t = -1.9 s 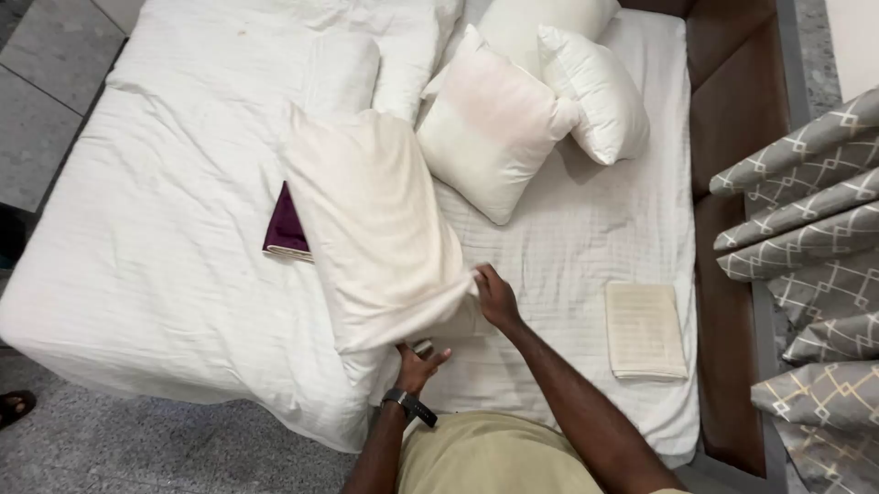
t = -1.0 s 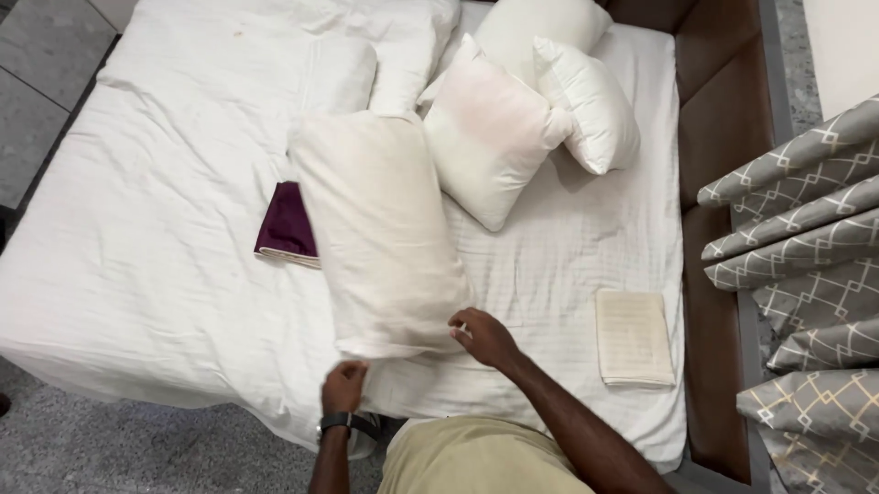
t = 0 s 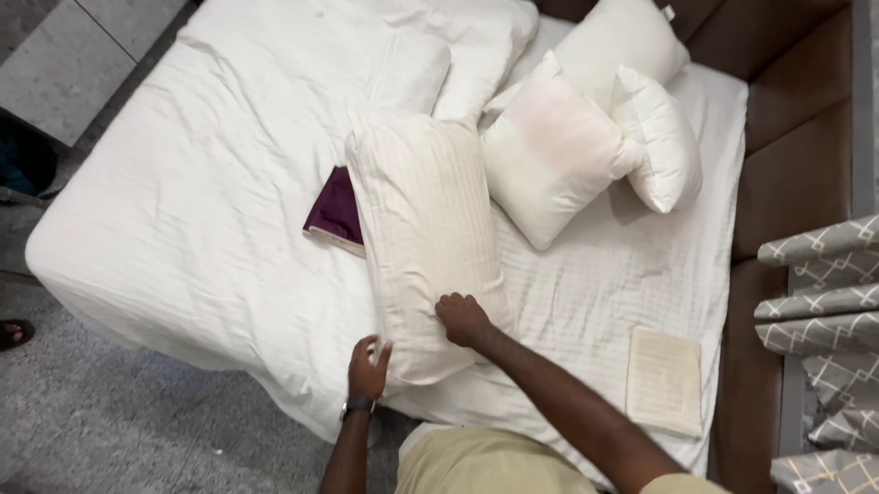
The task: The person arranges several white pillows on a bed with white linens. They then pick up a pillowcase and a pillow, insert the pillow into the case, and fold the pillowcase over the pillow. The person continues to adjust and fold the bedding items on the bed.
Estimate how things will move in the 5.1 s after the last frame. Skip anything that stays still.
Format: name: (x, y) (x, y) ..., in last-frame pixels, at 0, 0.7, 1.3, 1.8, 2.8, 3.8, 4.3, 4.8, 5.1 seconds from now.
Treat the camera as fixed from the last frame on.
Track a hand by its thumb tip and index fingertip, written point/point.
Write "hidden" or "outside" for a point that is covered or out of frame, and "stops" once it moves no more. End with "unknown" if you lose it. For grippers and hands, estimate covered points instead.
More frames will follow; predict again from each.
pillow in cream striped pillowcase: (429, 247) (409, 250) (415, 237) (447, 205) (455, 208) (450, 207) (448, 216) (447, 214) (431, 218)
left hand: (390, 344)/(377, 337) (386, 367)/(385, 367) (436, 368)/(385, 314) (463, 335)/(451, 326) (416, 327)/(426, 320) (363, 356)/(372, 343) (397, 326)/(372, 314) (369, 341)/(362, 347) (370, 341)/(366, 342)
right hand: (452, 322)/(446, 316) (441, 303)/(445, 280) (486, 292)/(488, 291) (464, 317)/(468, 285) (492, 316)/(485, 315) (514, 314)/(514, 319) (515, 324)/(519, 320) (504, 291)/(503, 311) (473, 288)/(474, 283)

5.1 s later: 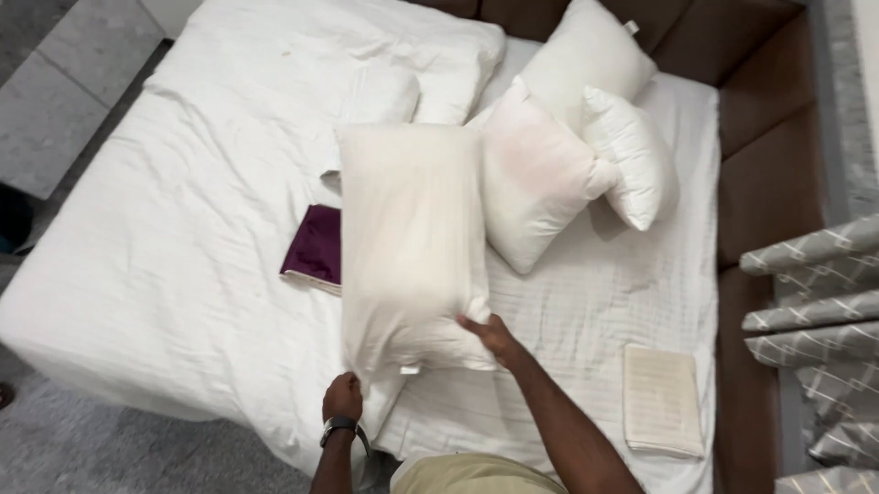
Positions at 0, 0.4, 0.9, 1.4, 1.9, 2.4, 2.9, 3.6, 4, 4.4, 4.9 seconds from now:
pillow in cream striped pillowcase: (413, 247) (439, 208) (489, 296) (471, 289) (462, 297) (469, 306) (471, 299) (470, 304) (466, 306) (463, 306) (477, 297)
left hand: (359, 376)/(355, 377) (442, 361)/(420, 323) (443, 301)/(433, 298) (427, 308)/(421, 323) (410, 354)/(407, 366) (415, 335)/(413, 349) (420, 340)/(411, 349) (413, 357)/(409, 365) (410, 358)/(406, 367) (413, 353)/(407, 357) (483, 349)/(477, 300)
right hand: (458, 318)/(461, 311) (473, 280)/(476, 264) (547, 385)/(556, 390) (504, 342)/(514, 327) (498, 363)/(497, 360) (497, 381)/(500, 380) (548, 364)/(558, 364) (561, 394)/(568, 415) (554, 414)/(561, 428) (586, 344)/(592, 352) (602, 364)/(611, 370)

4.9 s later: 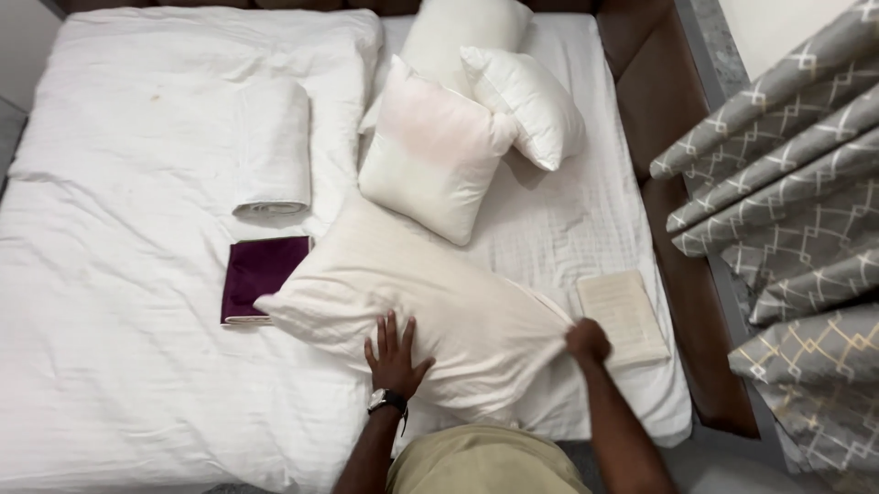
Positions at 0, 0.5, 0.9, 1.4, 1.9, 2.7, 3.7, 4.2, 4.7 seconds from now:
pillow in cream striped pillowcase: (416, 309) (429, 305) (425, 269) (380, 285) (380, 294) (386, 294) (370, 299) (365, 290) (356, 307)
left hand: (433, 361)/(410, 317) (410, 347)/(383, 352) (430, 341)/(391, 330) (390, 368)/(386, 357) (381, 334)/(358, 305) (379, 370)/(370, 368) (438, 372)/(426, 362) (421, 382)/(421, 378) (409, 427)/(414, 421)
right hand: (557, 324)/(567, 326) (556, 313)/(547, 323) (514, 287)/(509, 289) (459, 348)/(452, 336) (475, 335)/(488, 329) (525, 318)/(521, 294) (476, 304)/(474, 302) (483, 346)/(484, 344) (502, 317)/(510, 317)

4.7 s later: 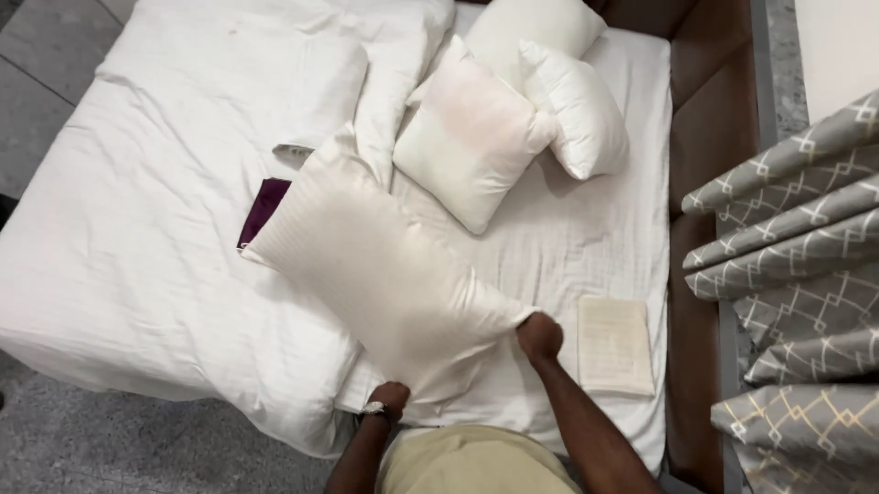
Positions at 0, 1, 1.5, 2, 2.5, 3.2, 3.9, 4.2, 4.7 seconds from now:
pillow in cream striped pillowcase: (378, 274) (470, 319) (509, 304) (523, 277) (535, 284) (525, 305) (544, 305) (530, 301) (533, 301)
left hand: (396, 405)/(402, 401) (376, 306)/(328, 293) (420, 269)/(398, 260) (442, 328)/(444, 319) (461, 287)/(459, 278) (459, 325)/(450, 322) (517, 311)/(507, 275) (495, 307)/(474, 266) (490, 298)/(469, 261)
right hand: (516, 324)/(524, 326) (508, 360)/(514, 349) (509, 306)/(506, 288) (470, 241)/(470, 240) (472, 287)/(481, 288) (544, 301)/(564, 289) (606, 331)/(613, 334) (659, 332)/(691, 337) (716, 332)/(710, 362)

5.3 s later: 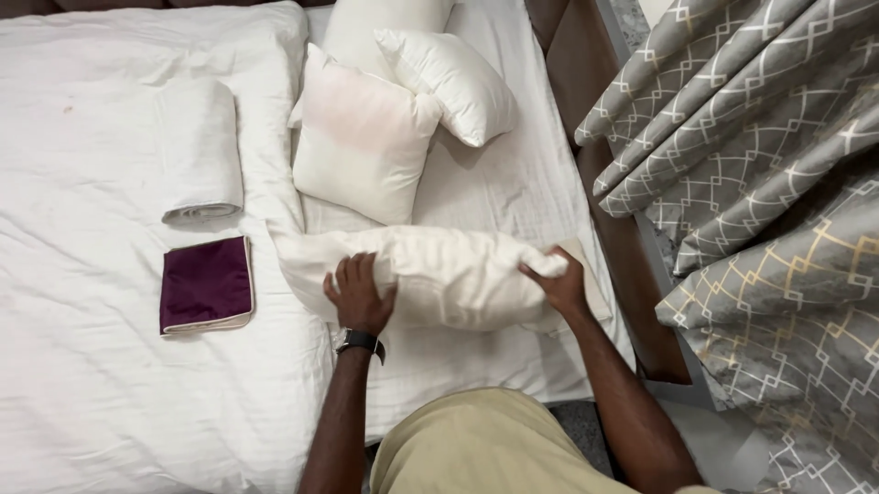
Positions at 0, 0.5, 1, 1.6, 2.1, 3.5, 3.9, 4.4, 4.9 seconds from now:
pillow in cream striped pillowcase: (433, 277) (359, 275) (314, 268) (302, 291) (266, 363) (446, 340) (444, 339) (448, 294) (433, 288)
left hand: (397, 287)/(371, 253) (326, 305)/(300, 285) (219, 344)/(136, 330) (133, 303)/(119, 310) (35, 325)/(39, 349) (323, 368)/(287, 358) (321, 384)/(329, 400) (311, 376)/(306, 397) (387, 298)/(355, 270)
right hand: (517, 267)/(534, 260) (423, 295)/(429, 230) (432, 248)/(431, 242) (462, 217)/(458, 214) (409, 417)/(361, 329) (571, 305)/(563, 314) (563, 303)/(558, 330) (575, 291)/(599, 293) (453, 292)/(469, 256)

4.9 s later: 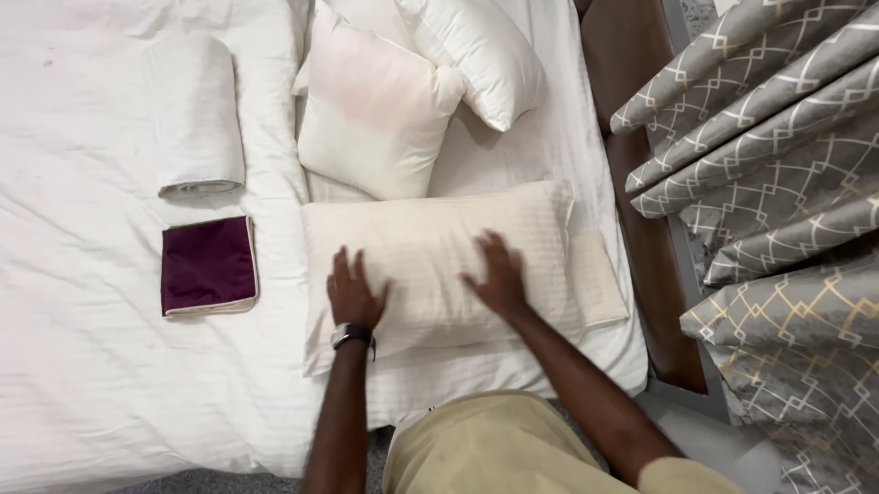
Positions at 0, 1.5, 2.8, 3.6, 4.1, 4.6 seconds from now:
pillow in cream striped pillowcase: (439, 272) (446, 249) (452, 268) (493, 284) (494, 282) (499, 279)
left hand: (391, 281)/(356, 250) (435, 293)/(390, 249) (382, 314)/(349, 302) (454, 303)/(439, 251) (441, 317)/(407, 269) (430, 305)/(374, 314)
right hand: (460, 277)/(479, 240) (438, 212)/(458, 182) (563, 254)/(569, 283) (638, 321)/(624, 336) (608, 302)/(639, 303) (600, 280)/(600, 282)

